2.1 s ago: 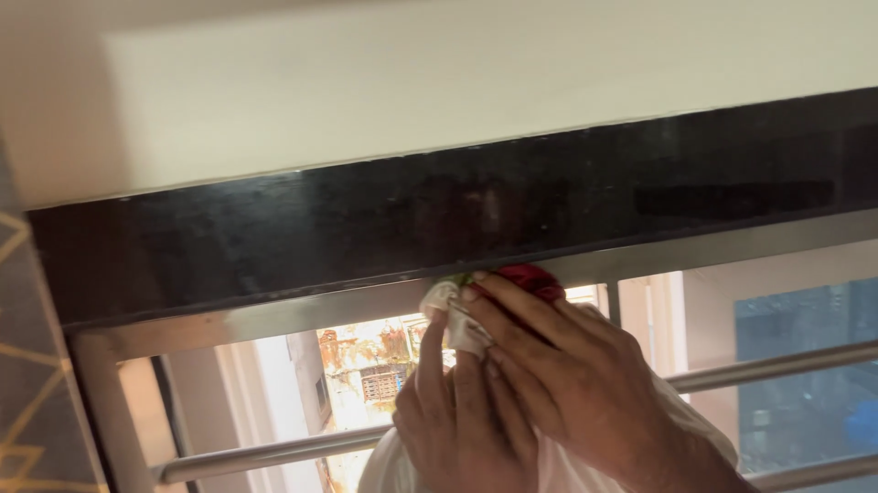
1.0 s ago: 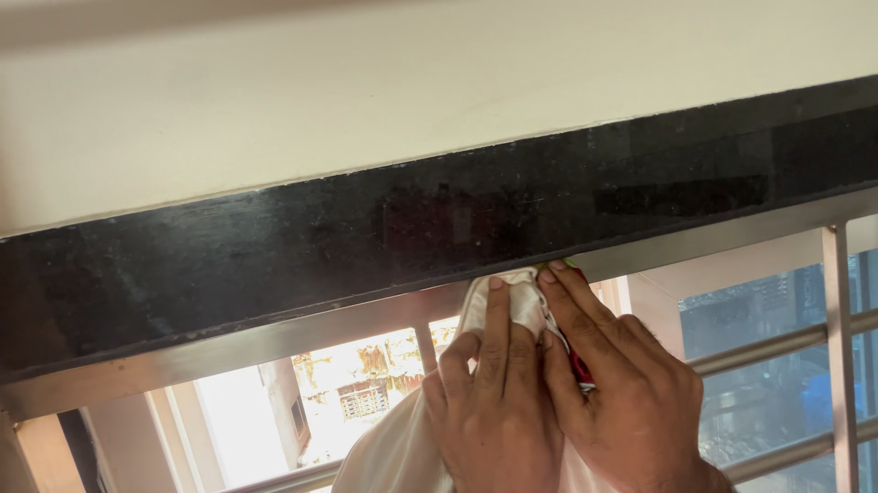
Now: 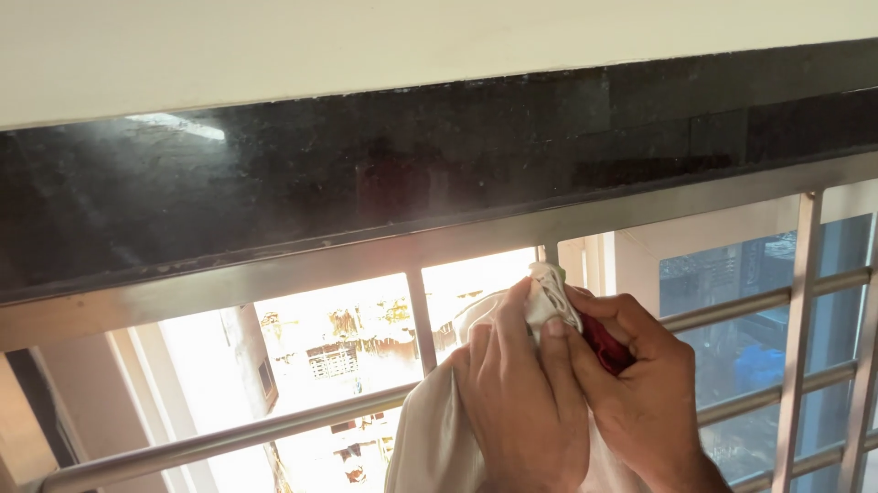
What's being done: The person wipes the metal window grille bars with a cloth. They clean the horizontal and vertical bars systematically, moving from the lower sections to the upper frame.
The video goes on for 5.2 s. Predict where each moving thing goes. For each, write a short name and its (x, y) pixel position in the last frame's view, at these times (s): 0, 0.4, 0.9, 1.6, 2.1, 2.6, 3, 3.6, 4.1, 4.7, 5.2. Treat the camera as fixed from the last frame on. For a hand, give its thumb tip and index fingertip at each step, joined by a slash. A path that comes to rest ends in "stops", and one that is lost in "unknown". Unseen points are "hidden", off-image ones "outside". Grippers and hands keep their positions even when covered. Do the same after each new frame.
white, green and red cloth: (546, 315) (543, 343) (518, 363) (505, 347) (509, 361) (526, 423) (572, 462) (598, 464) (533, 428) (528, 447) (538, 415)
left hand: (549, 325)/(517, 285) (555, 346)/(524, 311) (547, 391)/(516, 353) (529, 367)/(497, 319) (551, 368)/(525, 337) (568, 456)/(504, 401) (564, 484)/(504, 446) (530, 472)/(502, 433) (530, 423)/(481, 385) (480, 418)/(485, 382) (552, 479)/(487, 410)
right hand: (565, 332)/(566, 297) (566, 357)/(563, 330) (553, 394)/(554, 368) (557, 358)/(570, 314) (562, 384)/(573, 345) (572, 419)/(575, 377) (632, 469)/(612, 425) (677, 404)/(644, 388) (588, 435)/(607, 387) (580, 470)/(585, 430) (572, 433)/(576, 367)

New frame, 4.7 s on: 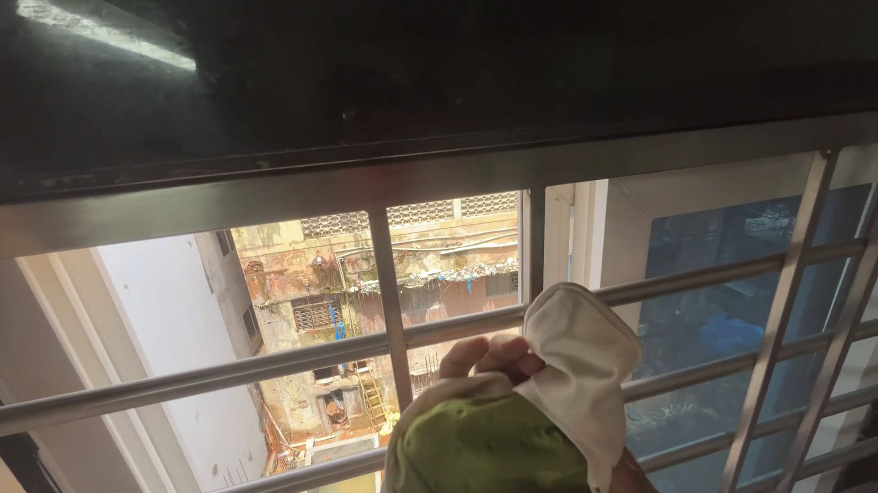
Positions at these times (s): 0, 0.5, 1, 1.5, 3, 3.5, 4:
white, green and red cloth: (521, 418) (541, 392) (540, 394) (532, 375) (533, 440) (534, 458) (533, 483)
left hand: (475, 392)/(482, 352) (553, 464)/(485, 388) (558, 428)/(500, 372) (540, 376)/(489, 332) (557, 465)/(515, 418) (545, 472)/(510, 435) outside/(502, 464)
right hand: (571, 439)/(579, 399) (574, 410)/(586, 341) (564, 420)/(574, 342) (552, 396)/(570, 329) (578, 442)/(561, 392) (549, 470)/(557, 416) (555, 487)/(554, 453)

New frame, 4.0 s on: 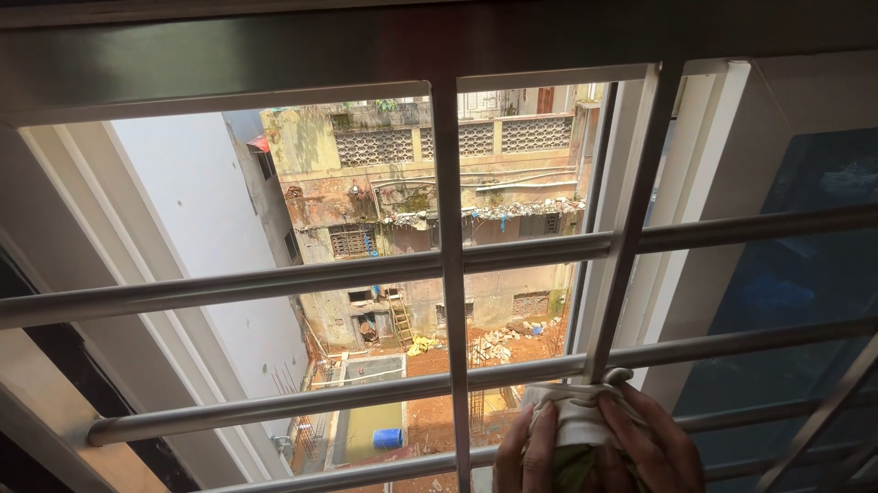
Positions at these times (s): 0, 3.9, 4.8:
white, green and red cloth: (579, 431) (583, 478) (672, 456)
right hand: (606, 438)/(609, 402) (610, 466)/(615, 424) (729, 447)/(725, 402)

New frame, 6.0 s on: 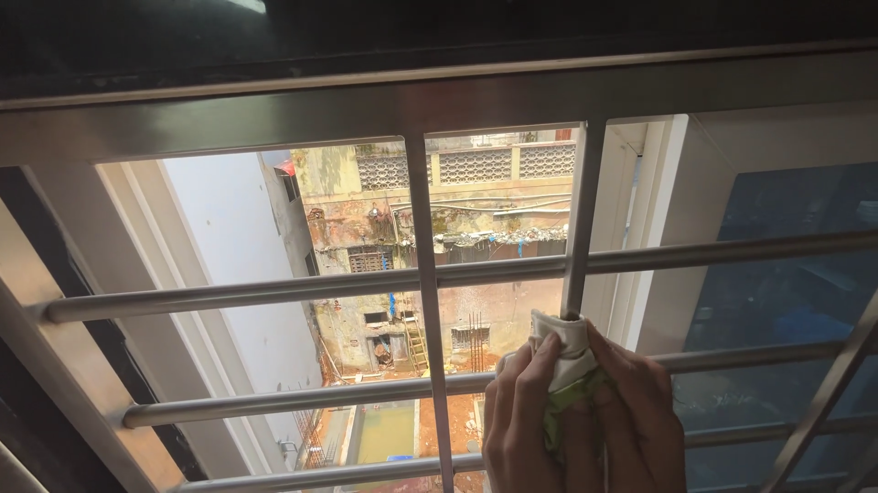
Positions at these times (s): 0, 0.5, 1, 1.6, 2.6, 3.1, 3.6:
white, green and red cloth: (568, 373) (557, 419) (548, 417) (549, 446) (554, 476) (546, 484) outside
left hand: (575, 398)/(549, 342) (568, 440)/(540, 398) (549, 444)/(525, 395) (569, 454)/(535, 408) outside/(538, 451) outside/(534, 470) outside/(515, 472)
right hand: (603, 387)/(590, 331) (592, 438)/(582, 391) (575, 443)/(574, 393) (587, 447)/(569, 411) (586, 487)/(577, 456) outside/(573, 474) outside/(567, 463)

